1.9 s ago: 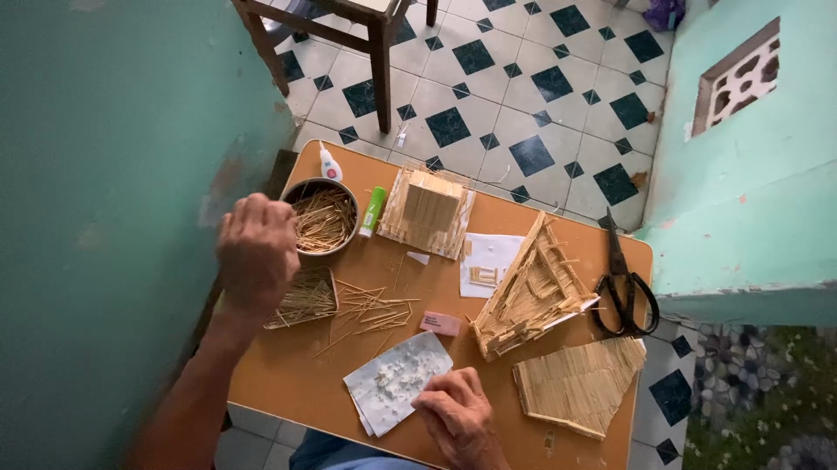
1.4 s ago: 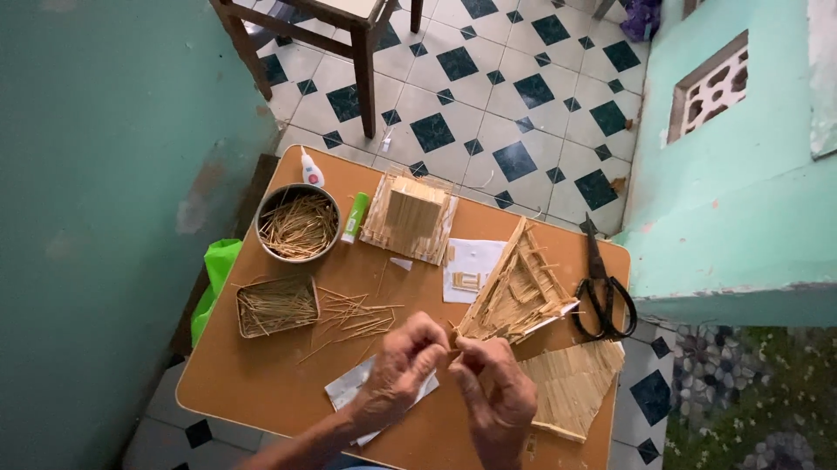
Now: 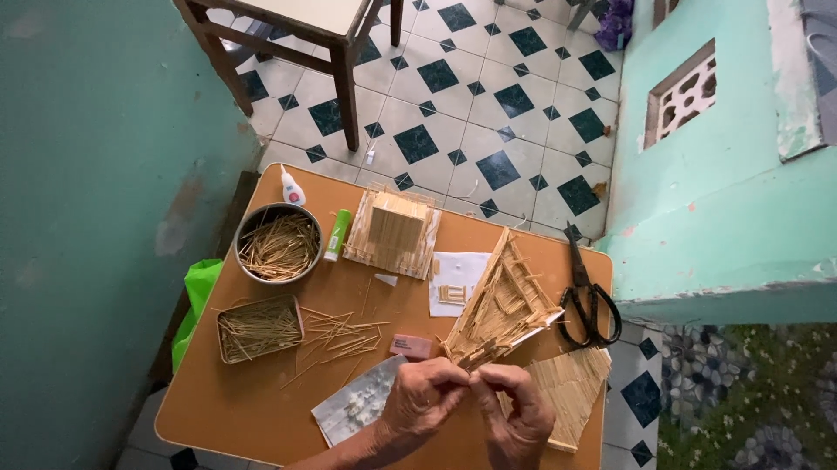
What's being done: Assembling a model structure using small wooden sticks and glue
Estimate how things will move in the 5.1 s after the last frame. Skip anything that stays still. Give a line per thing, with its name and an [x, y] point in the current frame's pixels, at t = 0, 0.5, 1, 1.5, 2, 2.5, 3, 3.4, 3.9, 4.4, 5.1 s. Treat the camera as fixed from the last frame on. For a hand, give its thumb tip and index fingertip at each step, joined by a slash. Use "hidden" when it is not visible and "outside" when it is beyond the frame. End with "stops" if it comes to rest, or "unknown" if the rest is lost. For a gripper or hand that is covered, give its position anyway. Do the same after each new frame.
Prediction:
thin wooden stick: [471, 377] [489, 384] [473, 322] [468, 316] [469, 316] [471, 315] hidden hidden hidden hidden hidden
left hand: [471, 385]/[471, 383] [452, 361]/[454, 360] [455, 318]/[459, 320] [463, 316]/[467, 320] [469, 318]/[467, 319] [466, 317]/[459, 320] [464, 323]/[461, 325] [466, 323]/[463, 325] stops
right hand: [476, 379]/[481, 373] [500, 386]/[506, 384] [484, 325]/[489, 324] [469, 320]/[478, 322] [472, 317]/[482, 323] [473, 317]/[483, 326] [469, 324]/[473, 325] [468, 321]/[470, 322] [473, 323]/[473, 324] [482, 321]/[485, 321] [475, 320]/[484, 327]

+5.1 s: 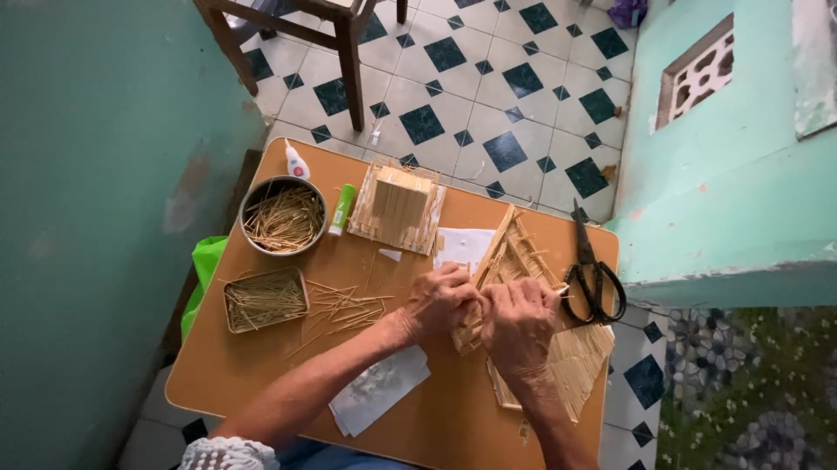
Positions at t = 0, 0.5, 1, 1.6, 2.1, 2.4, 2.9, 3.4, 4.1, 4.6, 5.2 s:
black scissors: [587, 265] [587, 264] [589, 258] [513, 321] [503, 340] [506, 340] [502, 342] stops
right hand: [478, 292]/[487, 299] [591, 278]/[604, 273] [586, 295]/[613, 277] [518, 368]/[544, 320] [506, 379]/[523, 337] [507, 379]/[527, 338] [503, 381]/[522, 342] [499, 384]/[517, 349] stops

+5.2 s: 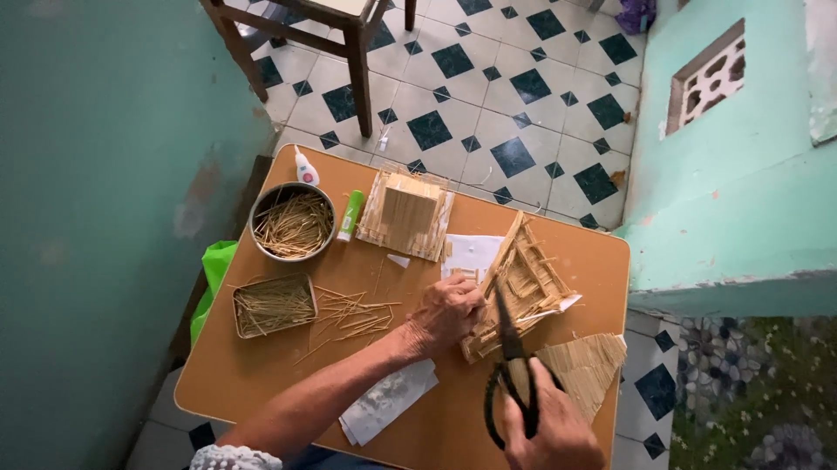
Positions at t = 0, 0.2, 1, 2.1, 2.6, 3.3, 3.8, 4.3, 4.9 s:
black scissors: [513, 355] [504, 356] [523, 359] [512, 360] [509, 359] [505, 360] [513, 360] [515, 361] [534, 363]
right hand: [514, 391]/[533, 359] [505, 394]/[524, 356] [518, 397]/[544, 365] [510, 398]/[533, 363] [507, 398]/[530, 364] [506, 402]/[526, 365] [507, 406]/[521, 365] [505, 408]/[537, 362] [520, 406]/[555, 366]

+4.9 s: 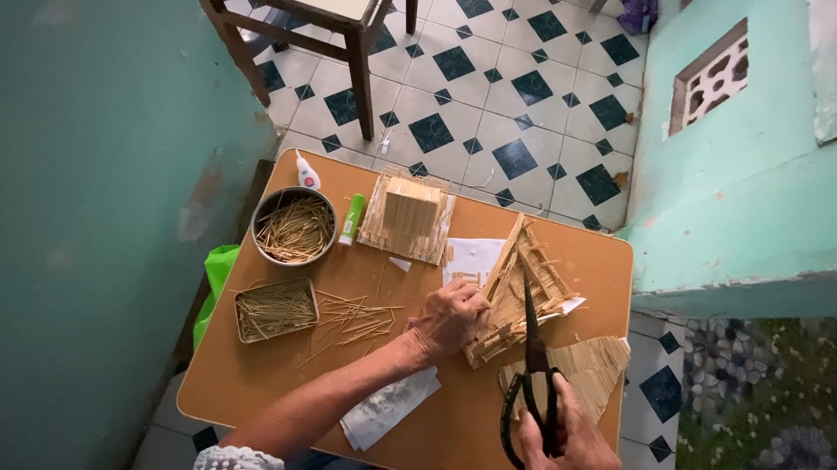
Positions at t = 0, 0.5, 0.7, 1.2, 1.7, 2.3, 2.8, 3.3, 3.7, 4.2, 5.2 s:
black scissors: [536, 367] [517, 368] [511, 366] [516, 364] [612, 292] [601, 267] [616, 260] [605, 258] stops
right hand: [523, 410]/[558, 370] [513, 411]/[535, 369] [510, 409]/[532, 370] [513, 409]/[533, 366] [607, 327]/[638, 308] [601, 296]/[625, 278] [612, 291]/[640, 269] [631, 295]/[628, 284] [578, 314]/[581, 306] [577, 300]/[573, 298] [590, 301]/[582, 290]

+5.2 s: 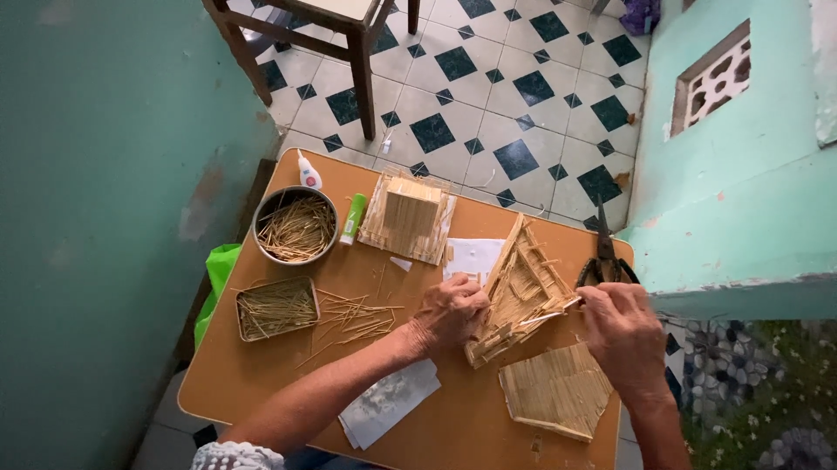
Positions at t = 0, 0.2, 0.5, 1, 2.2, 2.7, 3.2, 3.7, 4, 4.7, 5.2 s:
thin wooden stick: hidden hidden hidden [492, 299] [387, 301] [399, 298] [385, 299] [388, 293] [380, 302] [373, 307] [371, 307]
left hand: [482, 300]/[474, 311] [482, 301]/[473, 312] [482, 308]/[477, 310] [492, 302]/[488, 305] [378, 311]/[381, 294] [393, 296]/[395, 285] [378, 281]/[379, 289] [374, 291]/[372, 296] [365, 299]/[360, 301] [343, 303]/[349, 307] [348, 306]/[358, 303]
right hand: [589, 302]/[582, 291] [555, 306]/[557, 294] [496, 312]/[499, 306] [495, 300]/[499, 304] [398, 282]/[394, 294] [410, 292]/[410, 297] [391, 308]/[383, 309] [409, 299]/[408, 302] [400, 301]/[399, 304] [389, 305]/[395, 310] [380, 308]/[388, 315]

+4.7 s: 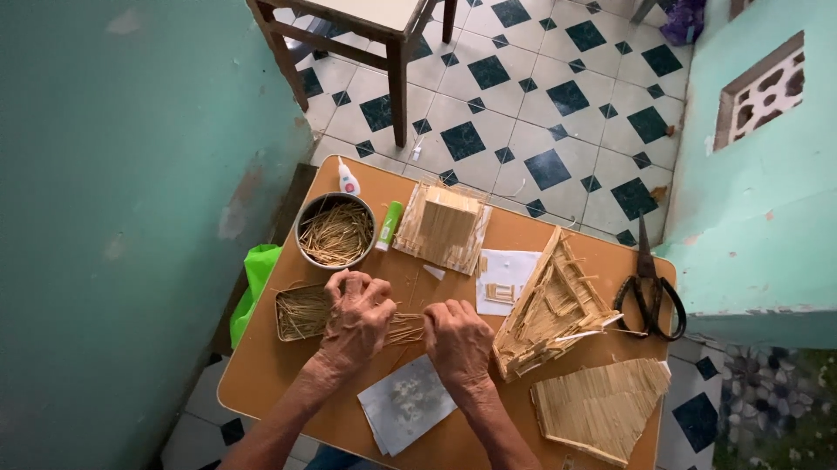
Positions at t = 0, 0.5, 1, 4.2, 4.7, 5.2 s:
left hand: [381, 309]/[387, 314] [386, 312]/[395, 310] [423, 247]/[438, 203] [276, 280]/[261, 244] [335, 244]/[339, 236] [340, 232]/[339, 233]
right hand: [424, 313]/[430, 318] [416, 316]/[424, 323] [538, 258]/[536, 236] unknown

